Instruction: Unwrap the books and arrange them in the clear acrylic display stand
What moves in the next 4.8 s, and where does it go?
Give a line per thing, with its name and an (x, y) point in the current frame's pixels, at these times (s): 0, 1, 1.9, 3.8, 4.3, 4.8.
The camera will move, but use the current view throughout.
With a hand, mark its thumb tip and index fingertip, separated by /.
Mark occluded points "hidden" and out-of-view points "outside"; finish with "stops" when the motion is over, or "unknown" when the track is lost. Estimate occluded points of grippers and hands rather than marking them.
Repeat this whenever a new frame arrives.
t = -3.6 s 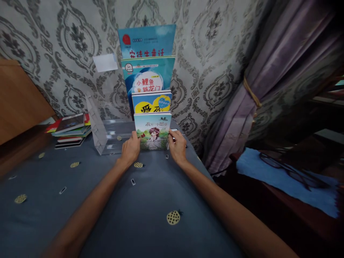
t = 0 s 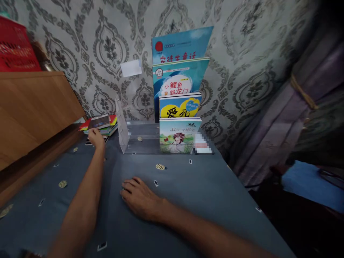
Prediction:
dark paperback with blue front cover and brown back: (99, 122) (100, 121) (101, 136) (108, 170) (112, 187) (132, 199)
left hand: (97, 127)/(100, 126) (107, 125)/(102, 127) (103, 148)/(105, 136) (107, 158)/(104, 156) (113, 167)/(111, 165) (136, 174)/(136, 166)

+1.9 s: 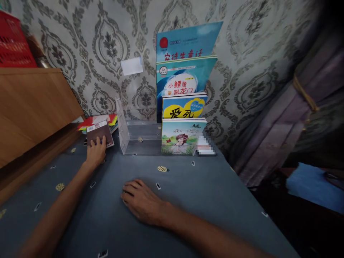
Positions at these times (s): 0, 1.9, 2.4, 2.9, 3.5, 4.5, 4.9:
dark paperback with blue front cover and brown back: (100, 136) (107, 172) (112, 190) (133, 204) (159, 202) (172, 203) (175, 201)
left hand: (102, 148)/(104, 137) (107, 160)/(104, 157) (113, 169)/(110, 166) (137, 176)/(137, 168) (154, 167)/(156, 165) (152, 162)/(159, 161) (153, 162)/(159, 163)

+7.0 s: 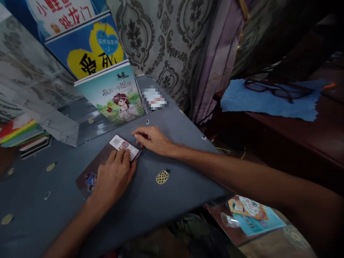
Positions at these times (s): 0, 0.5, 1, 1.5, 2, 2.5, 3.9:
right hand: (134, 135)/(130, 138) (134, 135)/(130, 138) (134, 136)/(130, 138) (136, 136)/(130, 136) (134, 138)/(130, 141) (134, 138)/(133, 143) (133, 148)/(132, 151)

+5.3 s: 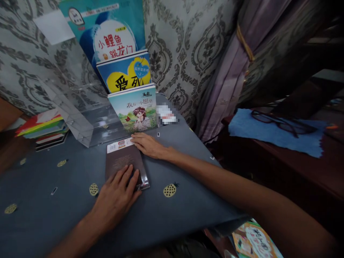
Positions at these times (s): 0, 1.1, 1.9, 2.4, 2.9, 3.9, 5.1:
dark paperback with blue front cover and brown back: (125, 166) (127, 159) stops
left hand: (139, 188)/(139, 171) (144, 178)/(140, 169) (142, 178)/(140, 169) (142, 179)/(140, 169) (142, 177)/(142, 167) (140, 178)/(141, 168) (139, 177)/(141, 167)
right hand: (135, 144)/(130, 142) (145, 158)/(139, 160) (146, 160)/(143, 166) (145, 162)/(142, 167) (146, 161)/(144, 168) (152, 167)/(146, 170) (152, 167)/(144, 166)

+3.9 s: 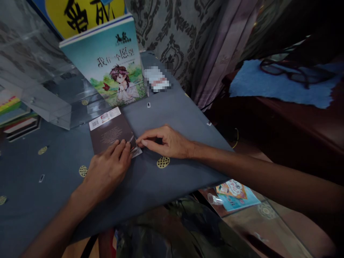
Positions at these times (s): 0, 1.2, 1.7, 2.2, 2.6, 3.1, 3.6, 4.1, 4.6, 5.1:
dark paperback with blue front cover and brown back: (112, 136) (112, 137) (112, 137) (112, 137) (109, 137) (113, 144) (114, 145) (128, 145) stops
left hand: (130, 154)/(131, 144) (129, 154)/(131, 143) (128, 155)/(132, 144) (130, 155)/(131, 144) (126, 146)/(129, 136) (123, 124)/(123, 113) (122, 125)/(121, 113) (116, 135)/(109, 131) (116, 134)/(111, 129) (120, 138)/(118, 129)
right hand: (142, 141)/(135, 145) (142, 141)/(133, 142) (141, 142)/(132, 142) (141, 147)/(133, 149) (137, 157)/(135, 160) (137, 158)/(138, 159) (142, 154)/(141, 157) (155, 124)/(147, 127) (141, 141)/(137, 130) (145, 136)/(141, 128)

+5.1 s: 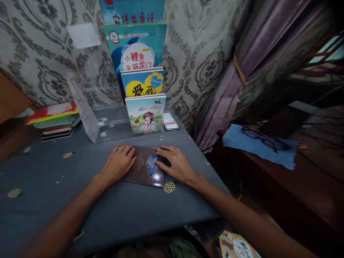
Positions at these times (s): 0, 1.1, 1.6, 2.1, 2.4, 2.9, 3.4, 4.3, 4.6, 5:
dark paperback with blue front cover and brown back: (142, 166) (138, 153) (140, 149) (133, 139) (139, 136) (140, 135) (139, 135) (139, 140) (137, 142) (133, 144)
left hand: (137, 157)/(136, 151) (141, 163)/(141, 163) (123, 144)/(124, 153) (112, 122)/(113, 138) (115, 125)/(127, 133) (139, 140)/(137, 143) (118, 119)/(125, 123) (121, 134)/(123, 144) (126, 146)/(122, 158) (126, 148)/(121, 162)
right hand: (157, 161)/(155, 154) (164, 149)/(156, 148) (154, 152)/(153, 145) unknown

